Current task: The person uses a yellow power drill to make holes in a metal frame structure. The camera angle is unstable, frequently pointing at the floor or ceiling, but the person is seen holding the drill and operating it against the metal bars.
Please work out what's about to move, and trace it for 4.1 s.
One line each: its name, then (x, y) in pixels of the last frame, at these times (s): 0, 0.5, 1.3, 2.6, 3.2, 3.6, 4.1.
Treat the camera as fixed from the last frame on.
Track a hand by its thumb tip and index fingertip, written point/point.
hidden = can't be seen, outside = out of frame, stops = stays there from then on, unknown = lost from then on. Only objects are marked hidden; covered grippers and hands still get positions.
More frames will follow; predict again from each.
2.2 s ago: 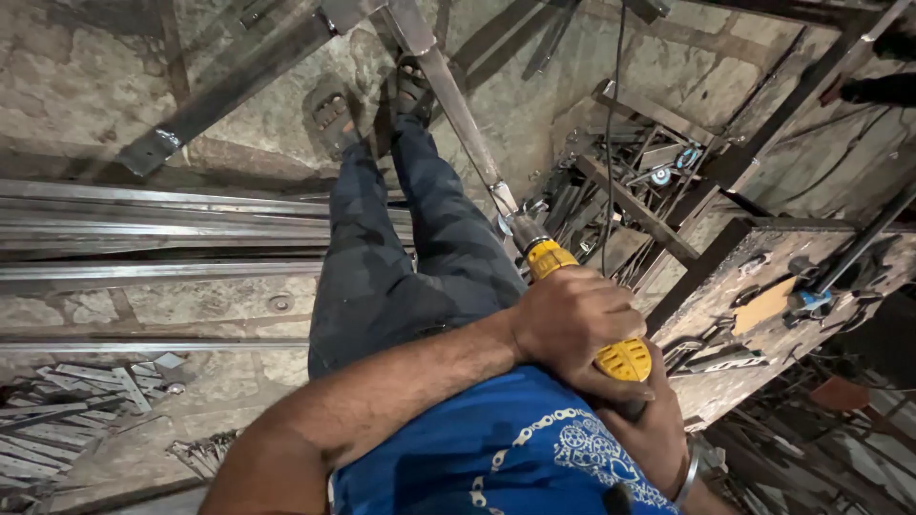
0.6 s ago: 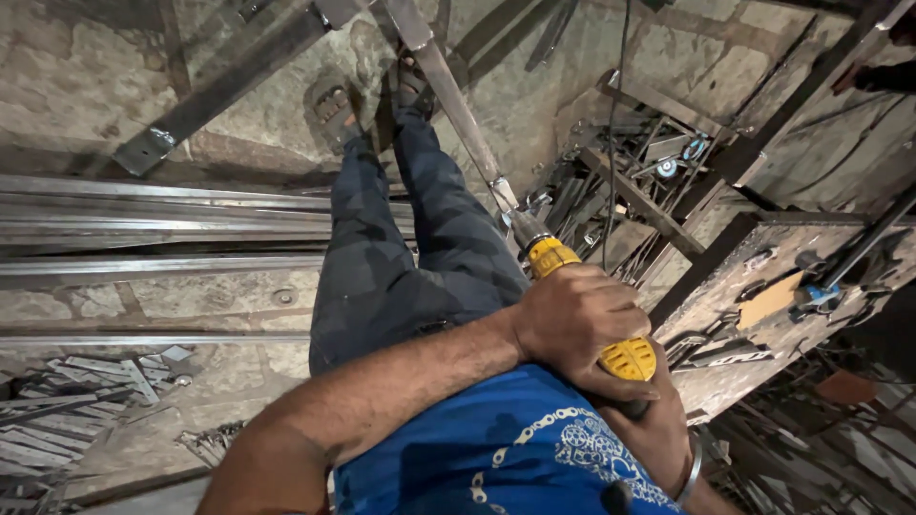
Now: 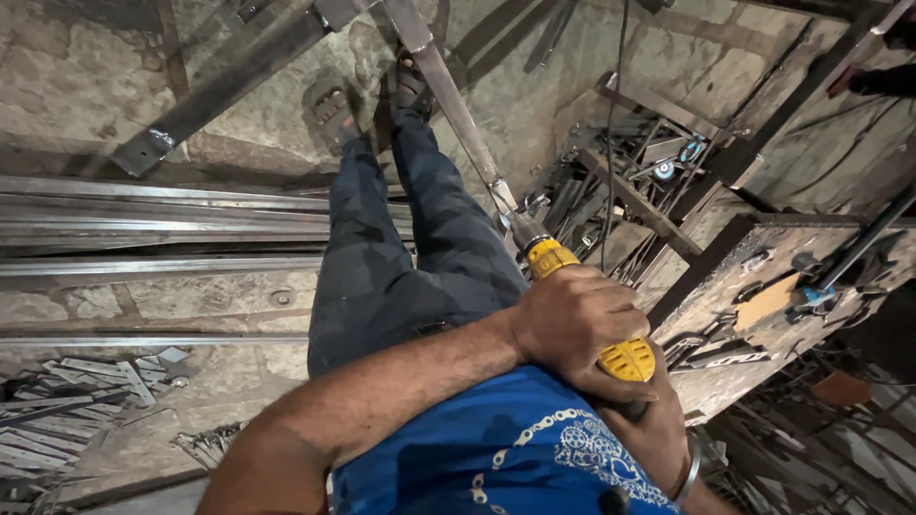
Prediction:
right hand: (599, 405)/(636, 338) (601, 407)/(635, 339) (600, 406)/(641, 338) (598, 412)/(609, 362) (597, 406)/(631, 340) stops

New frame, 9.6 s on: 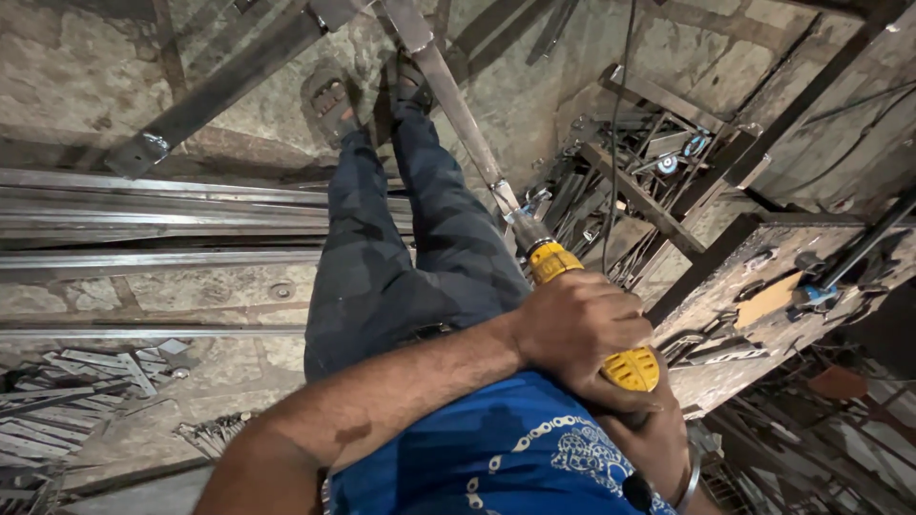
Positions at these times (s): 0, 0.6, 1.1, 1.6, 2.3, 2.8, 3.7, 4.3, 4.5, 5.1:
yellow power drill: (557, 265) (550, 274) (545, 282) (554, 273) (558, 268) (561, 266) (568, 269) (565, 269) (565, 268) (555, 271)
left hand: (648, 414)/(617, 342) (637, 422)/(623, 350) (643, 426)/(637, 346) (643, 418)/(626, 350) (644, 416)/(647, 349) (648, 412)/(646, 351) (625, 420)/(632, 359) (630, 418)/(636, 359) (627, 417)/(632, 360) (615, 422)/(618, 360)
right hand: (599, 415)/(621, 360) (593, 402)/(591, 390) (596, 405)/(589, 375) (608, 405)/(598, 369) (593, 396)/(623, 341) (576, 388)/(611, 338) (544, 398)/(581, 355) (540, 406)/(574, 370) (538, 406)/(573, 374) (522, 408)/(556, 376)

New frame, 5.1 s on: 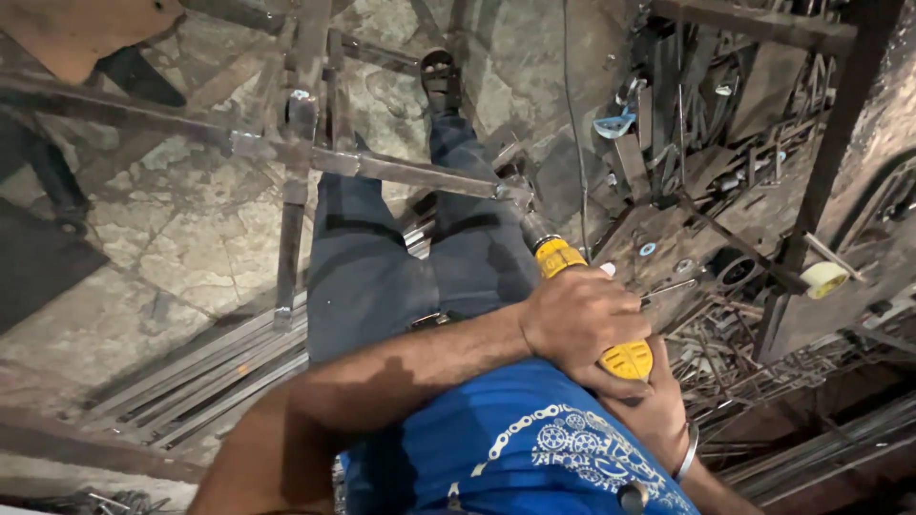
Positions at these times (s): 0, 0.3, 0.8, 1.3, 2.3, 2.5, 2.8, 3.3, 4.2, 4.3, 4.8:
yellow power drill: (561, 260) (562, 258) (562, 257) (562, 254) (558, 252) (559, 247) (569, 253) (458, 236) (277, 391) (274, 396) (271, 407)
left hand: (642, 397)/(631, 335) (644, 394)/(639, 331) (647, 390)/(640, 328) (649, 385)/(642, 321) (646, 379)/(636, 313) (639, 365)/(634, 305) (665, 374)/(663, 311) (597, 411)/(554, 333) (297, 489)/(254, 457) (297, 496)/(253, 466) (301, 486)/(257, 465)
right hand: (595, 386)/(623, 343) (602, 386)/(630, 337) (603, 385)/(634, 334) (606, 385)/(635, 340) (606, 375)/(595, 350) (597, 377)/(624, 329) (629, 390)/(677, 323) (613, 340)/(605, 294) (394, 383)/(316, 343) (384, 395)/(309, 360) (351, 408)/(292, 362)

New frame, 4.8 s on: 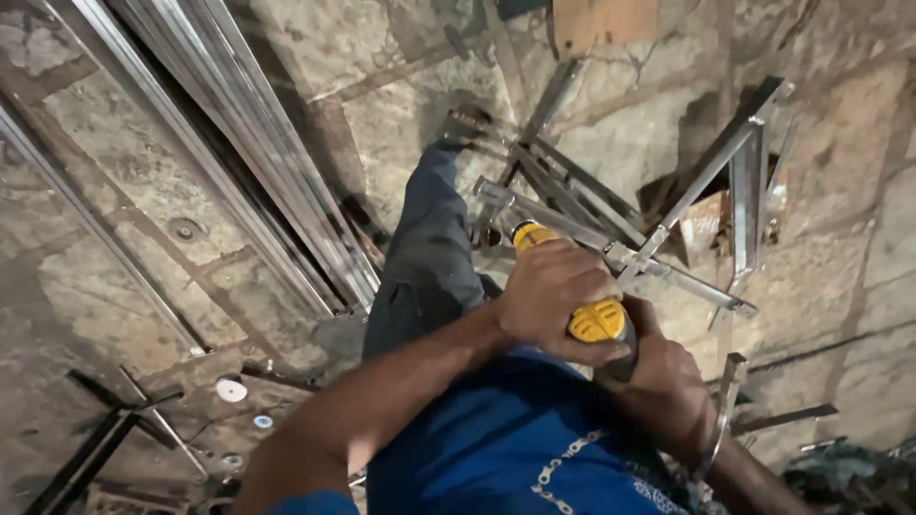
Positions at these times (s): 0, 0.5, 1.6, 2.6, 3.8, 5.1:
yellow power drill: (537, 239) (516, 254) (529, 237) (526, 233) stops
left hand: (615, 354)/(607, 293) (596, 350)/(590, 300) (589, 311)/(601, 290) (587, 335)/(578, 278) (585, 323)/(582, 268) (582, 336)/(571, 272)
right hand: (598, 356)/(624, 297) (583, 362)/(610, 293) (563, 374)/(597, 324) (581, 379)/(623, 316) (567, 372)/(613, 324) (573, 371)/(614, 311)

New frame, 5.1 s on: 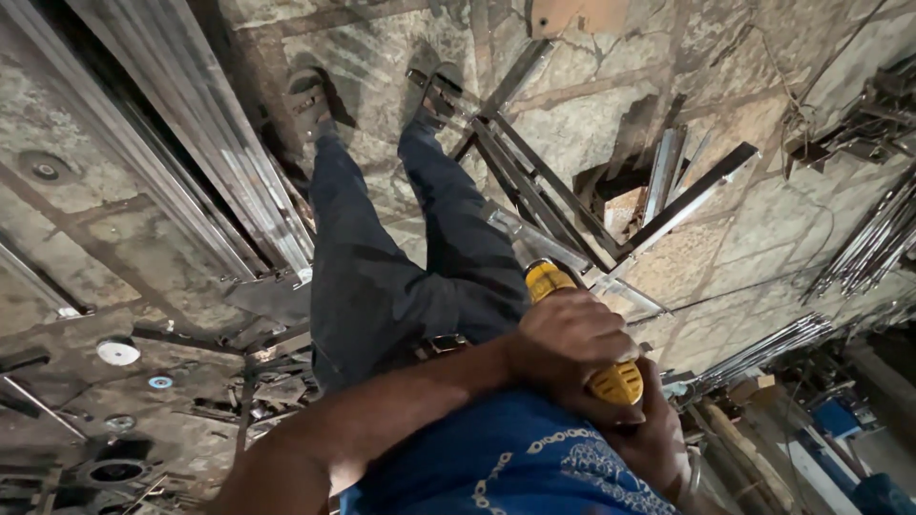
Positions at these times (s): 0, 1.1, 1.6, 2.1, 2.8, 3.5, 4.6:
right hand: (585, 417)/(619, 362) (591, 418)/(623, 363) (598, 418)/(622, 362) (587, 419)/(615, 359) (588, 417)/(626, 362) (599, 418)/(629, 361) (608, 424)/(644, 371)

